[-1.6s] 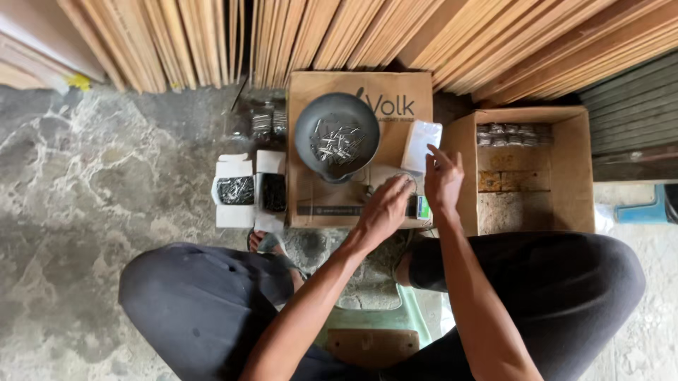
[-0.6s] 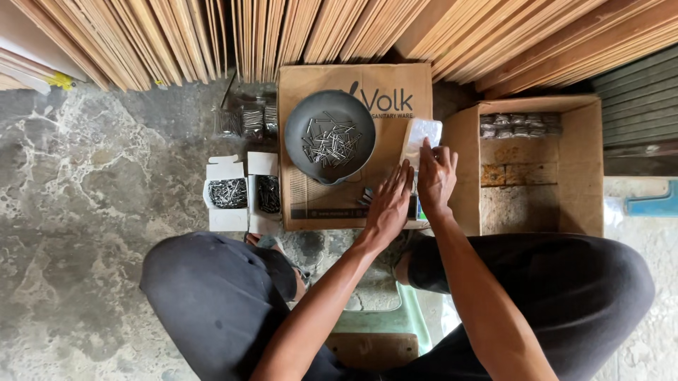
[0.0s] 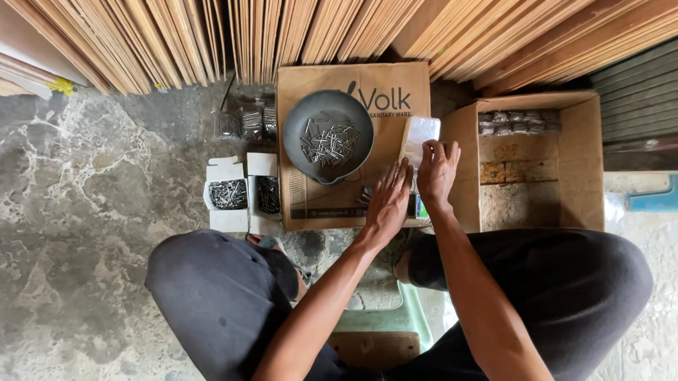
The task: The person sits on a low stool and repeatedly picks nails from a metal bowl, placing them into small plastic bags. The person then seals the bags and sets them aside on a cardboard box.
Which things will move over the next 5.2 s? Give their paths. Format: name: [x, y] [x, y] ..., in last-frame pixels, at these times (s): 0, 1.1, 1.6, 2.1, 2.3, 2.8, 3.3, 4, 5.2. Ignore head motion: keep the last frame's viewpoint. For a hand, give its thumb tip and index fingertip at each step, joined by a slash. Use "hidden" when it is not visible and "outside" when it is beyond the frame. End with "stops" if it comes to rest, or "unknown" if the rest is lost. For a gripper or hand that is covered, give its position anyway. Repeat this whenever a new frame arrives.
small clear plastic bag: hidden hidden hidden hidden hidden [421, 145] [421, 145] [398, 222] [340, 248]
left hand: [394, 198]/[412, 169] [396, 198]/[410, 168] [391, 193]/[408, 165] [391, 195]/[412, 170] [394, 195]/[413, 171] [394, 193]/[414, 168] [392, 196]/[413, 168] [395, 225]/[389, 225] [332, 250]/[332, 250]
right hand: [424, 145]/[425, 148] [420, 147]/[423, 145] [426, 141]/[429, 148] [422, 141]/[425, 148] [428, 139]/[428, 148] [434, 137]/[435, 146] [436, 140]/[439, 145] [413, 240]/[420, 186] [339, 243]/[340, 237]

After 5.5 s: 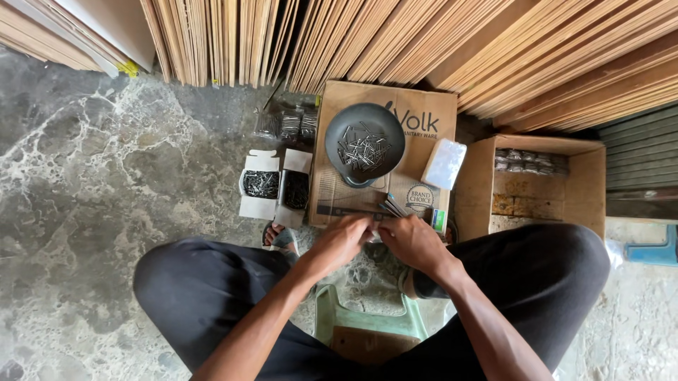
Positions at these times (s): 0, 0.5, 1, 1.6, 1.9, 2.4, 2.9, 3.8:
small clear plastic bag: [374, 233] [368, 239] [371, 232] [378, 238] [380, 224] [376, 216] [375, 211] [375, 206]
left hand: [364, 239]/[366, 241] [363, 240]/[366, 236] [368, 237]/[368, 233] [373, 239]/[382, 229] [379, 231]/[379, 228] [367, 224]/[368, 220] [372, 225]/[370, 220] [368, 201]/[371, 200]
right hand: [378, 231]/[387, 241] [372, 244]/[373, 240] [377, 238]/[380, 242] [384, 237]/[389, 241] [385, 228]/[392, 230] [385, 228]/[390, 227] [385, 225]/[387, 218] [384, 203]/[382, 208]

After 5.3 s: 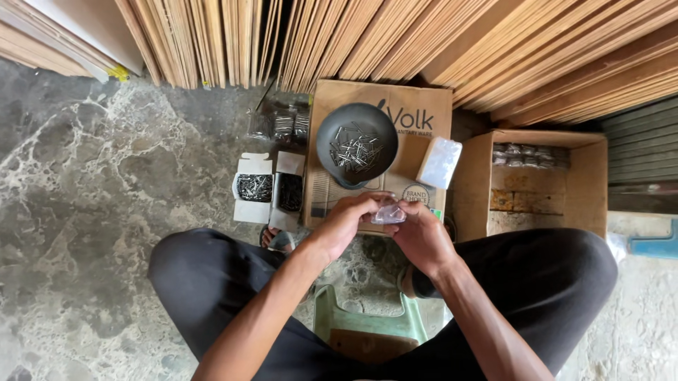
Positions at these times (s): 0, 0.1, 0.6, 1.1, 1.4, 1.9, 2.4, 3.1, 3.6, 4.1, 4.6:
small clear plastic bag: [388, 213] [392, 214] [386, 212] [380, 206] [386, 209] [379, 211] [376, 201] [378, 203] [375, 203] [381, 198] [385, 200]
left hand: [392, 207]/[404, 196] [396, 204]/[404, 198] [381, 223]/[375, 207] [365, 206]/[366, 210] [376, 213]/[377, 212] [368, 214]/[364, 209] [370, 212]/[366, 218] [373, 217]/[365, 223] [375, 212]/[365, 213] [369, 212]/[366, 217] [378, 216]/[373, 223]
right hand: [403, 203]/[399, 209] [407, 204]/[406, 212] [398, 206]/[395, 209] [381, 212]/[388, 193] [383, 216]/[388, 201] [385, 214]/[385, 210] [389, 208]/[388, 206] [388, 206]/[388, 206] [388, 208]/[387, 200] [389, 210]/[398, 207] [395, 206]/[403, 204]

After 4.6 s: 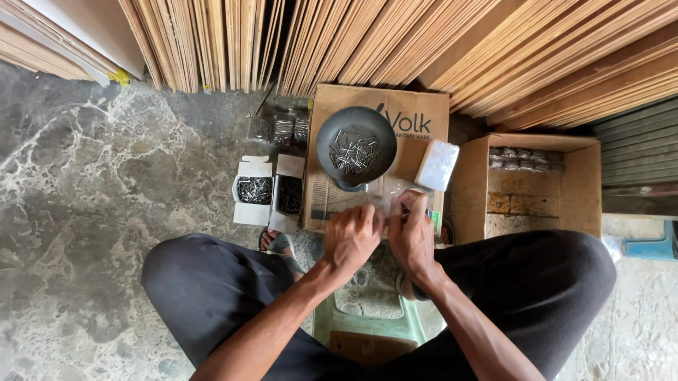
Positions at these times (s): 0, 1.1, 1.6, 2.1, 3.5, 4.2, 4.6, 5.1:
small clear plastic bag: [385, 198] [378, 214] [368, 221] [349, 198] stops
left hand: [378, 213]/[373, 220] [364, 221]/[370, 227] [348, 219]/[350, 229] [333, 209]/[335, 211] [331, 205]/[335, 208] [337, 205]/[344, 204] stops
right hand: [394, 204]/[402, 202] [388, 223]/[396, 206] [378, 233]/[375, 229] [359, 163]/[356, 154] [348, 163]/[350, 159] [350, 199]/[347, 193] [357, 200]/[353, 195] [355, 203]/[352, 199]

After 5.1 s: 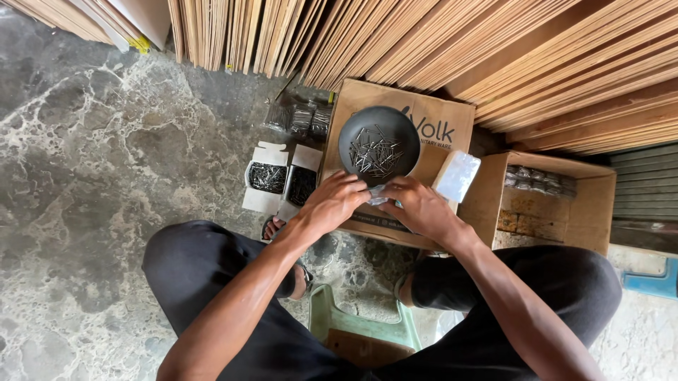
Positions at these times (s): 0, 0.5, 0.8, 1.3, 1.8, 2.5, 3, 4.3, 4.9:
left hand: [358, 200]/[367, 200] [349, 204]/[358, 202] [356, 208]/[360, 204] [354, 205]/[354, 207] [355, 206]/[357, 205] [359, 201]/[368, 203] [358, 202]/[367, 203] [354, 208]/[356, 213] [360, 205]/[362, 207]
right hand: [383, 205]/[380, 200] [380, 209]/[376, 208] [382, 175]/[380, 169] [367, 173]/[374, 169] [383, 160]/[379, 153] [383, 202]/[377, 194] [384, 202]/[373, 196] [373, 171]/[383, 167] [387, 162]/[385, 154]

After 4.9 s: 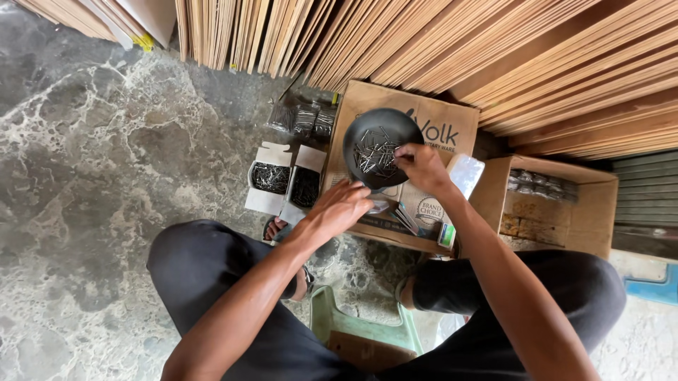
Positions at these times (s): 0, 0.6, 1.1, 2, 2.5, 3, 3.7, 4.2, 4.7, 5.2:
right hand: [393, 164]/[391, 156] [387, 202]/[382, 195] [384, 203]/[380, 202] [375, 171]/[378, 166] [379, 162]/[380, 158] [381, 172]/[386, 170] [380, 200]/[377, 189] [391, 206]/[381, 200] [395, 198]/[389, 196] [384, 175]/[390, 170]

